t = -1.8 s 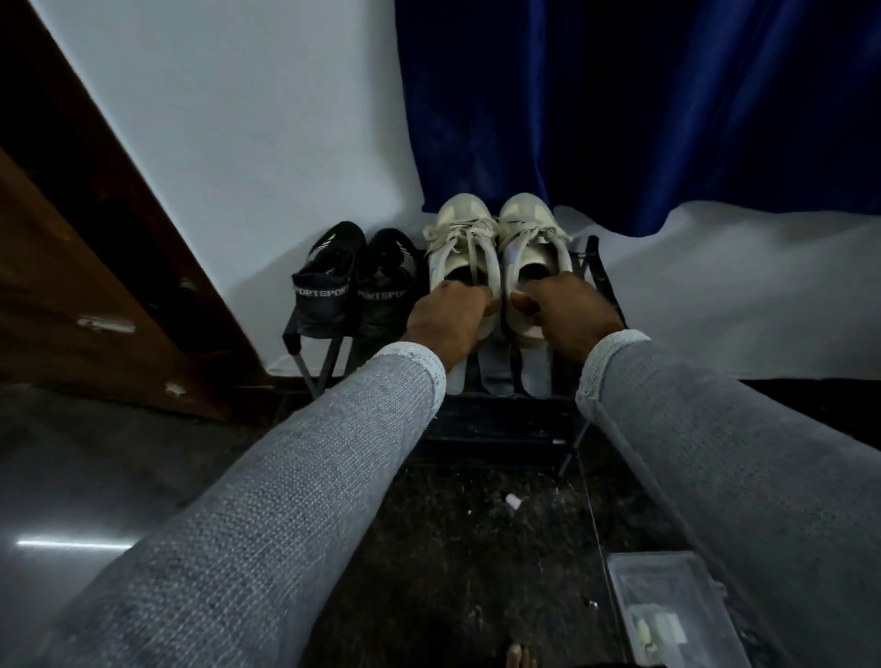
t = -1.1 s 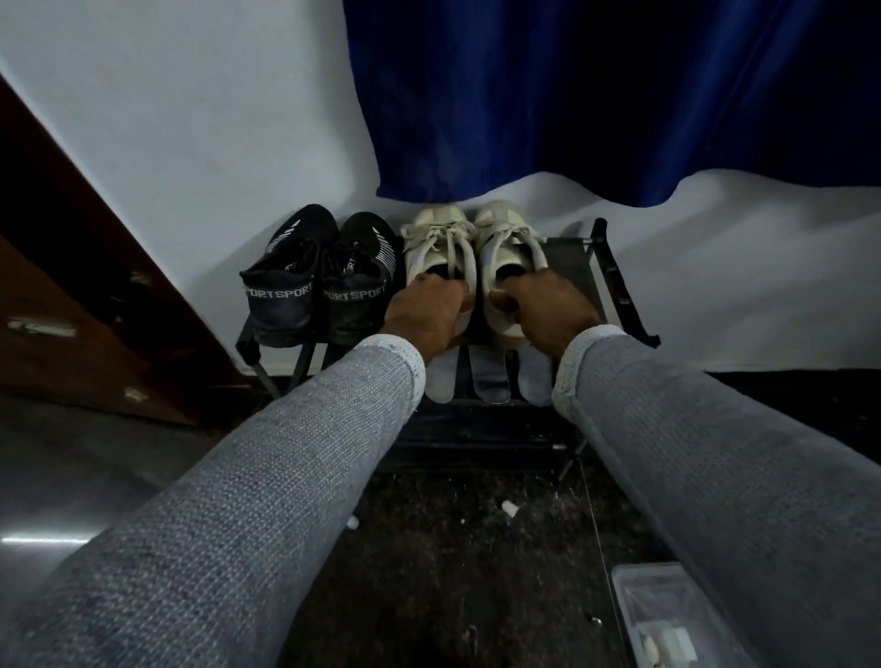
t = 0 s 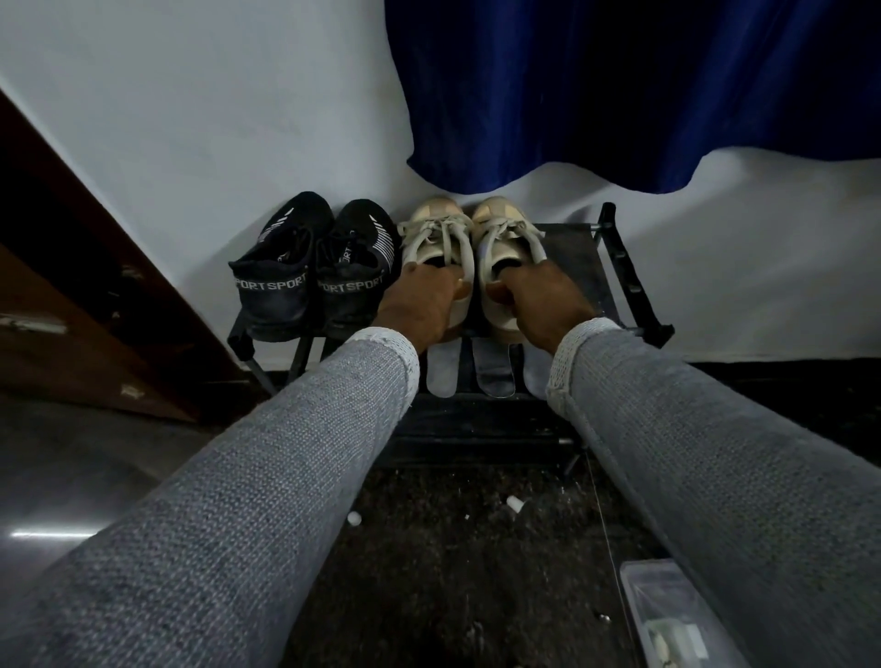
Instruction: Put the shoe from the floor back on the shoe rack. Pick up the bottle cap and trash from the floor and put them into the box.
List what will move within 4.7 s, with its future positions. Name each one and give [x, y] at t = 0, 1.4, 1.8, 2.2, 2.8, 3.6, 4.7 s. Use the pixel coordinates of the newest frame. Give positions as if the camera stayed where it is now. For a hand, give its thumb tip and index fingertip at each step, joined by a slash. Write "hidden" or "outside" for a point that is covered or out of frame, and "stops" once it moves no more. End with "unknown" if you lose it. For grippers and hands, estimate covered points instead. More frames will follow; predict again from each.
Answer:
cream sneaker with brown heel: [438, 256] [435, 276] [435, 276] [435, 276] [435, 276] hidden hidden
cream sneaker with brown heel: [508, 256] [510, 277] [510, 277] [510, 277] [510, 277] hidden hidden
white bottle cap: [515, 504] [515, 504] [515, 504] [515, 504] [515, 504] [515, 504] [528, 540]
left hand: [458, 298]/[454, 292] [453, 427]/[460, 353] [487, 495]/[488, 438] [503, 516]/[505, 465] [529, 544]/[530, 505] [530, 566]/[534, 539] [530, 545]/[524, 535]
right hand: [506, 293]/[504, 286] [579, 429]/[574, 372] [594, 493]/[599, 444] [628, 514]/[630, 469] [630, 550]/[625, 522] [567, 583]/[565, 564] [546, 591]/[548, 577]

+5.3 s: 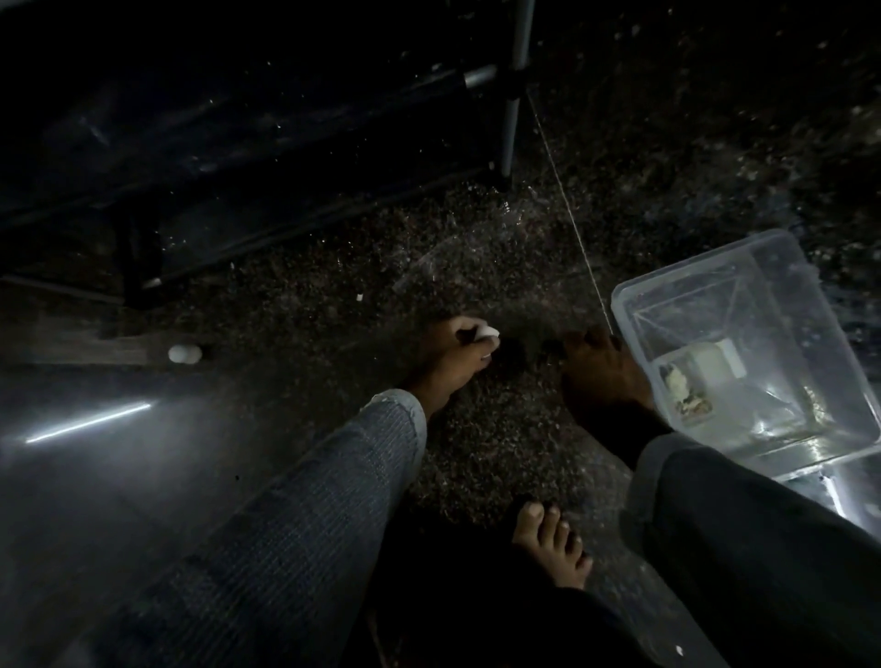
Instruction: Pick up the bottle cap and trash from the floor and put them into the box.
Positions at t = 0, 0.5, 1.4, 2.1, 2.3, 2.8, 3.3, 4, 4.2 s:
white bottle cap: [487, 333] [503, 355] [535, 314] hidden hidden hidden hidden [710, 316] [710, 316]
small dark shiny scrap: hidden hidden [553, 312] [721, 294] [721, 304] hidden hidden hidden hidden
left hand: [492, 341]/[487, 329] [513, 358]/[501, 344] [537, 329]/[532, 274] [600, 342]/[599, 282] [625, 349]/[633, 294] [656, 353]/[672, 295] [687, 350]/[705, 292] [688, 357]/[706, 298] [683, 358]/[699, 302]
right hand: [567, 360]/[567, 339] [545, 378]/[554, 371] [532, 307]/[537, 315] [684, 296]/[702, 288] [689, 308]/[706, 297] [699, 313]/[711, 303] [703, 308]/[715, 301] [750, 317]/[746, 352] [731, 323]/[727, 353]

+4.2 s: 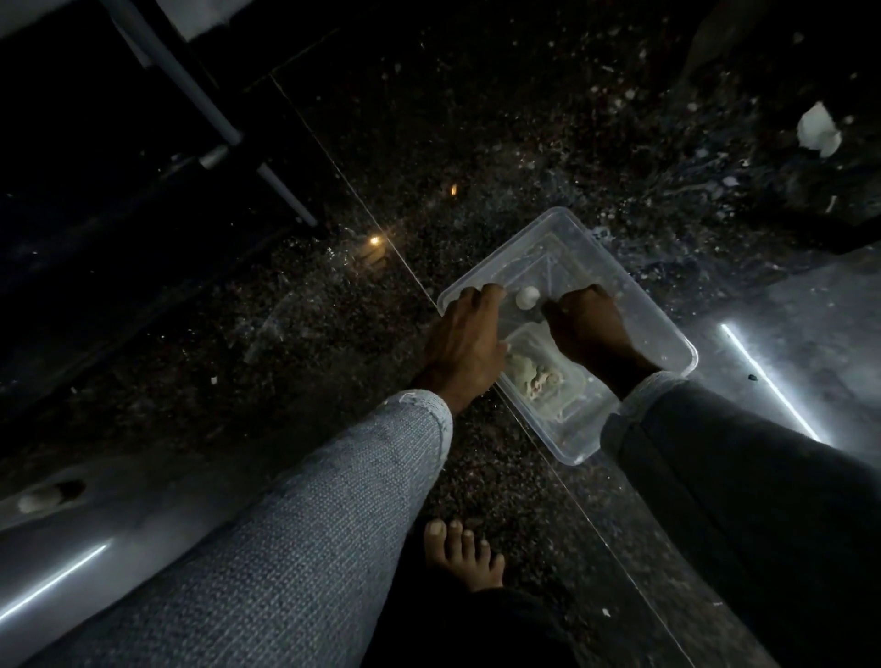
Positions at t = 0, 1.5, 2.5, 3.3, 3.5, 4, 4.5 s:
white bottle cap: [40, 500] [40, 500] hidden hidden hidden hidden [572, 302]
left hand: [506, 345]/[501, 292] [101, 510]/[82, 475] unknown
right hand: [543, 299]/[555, 325] [113, 458]/[163, 443] [66, 495]/[86, 471] [69, 451]/[83, 434] [154, 413]/[161, 395] [421, 334]/[423, 311] [569, 307]/[565, 289]

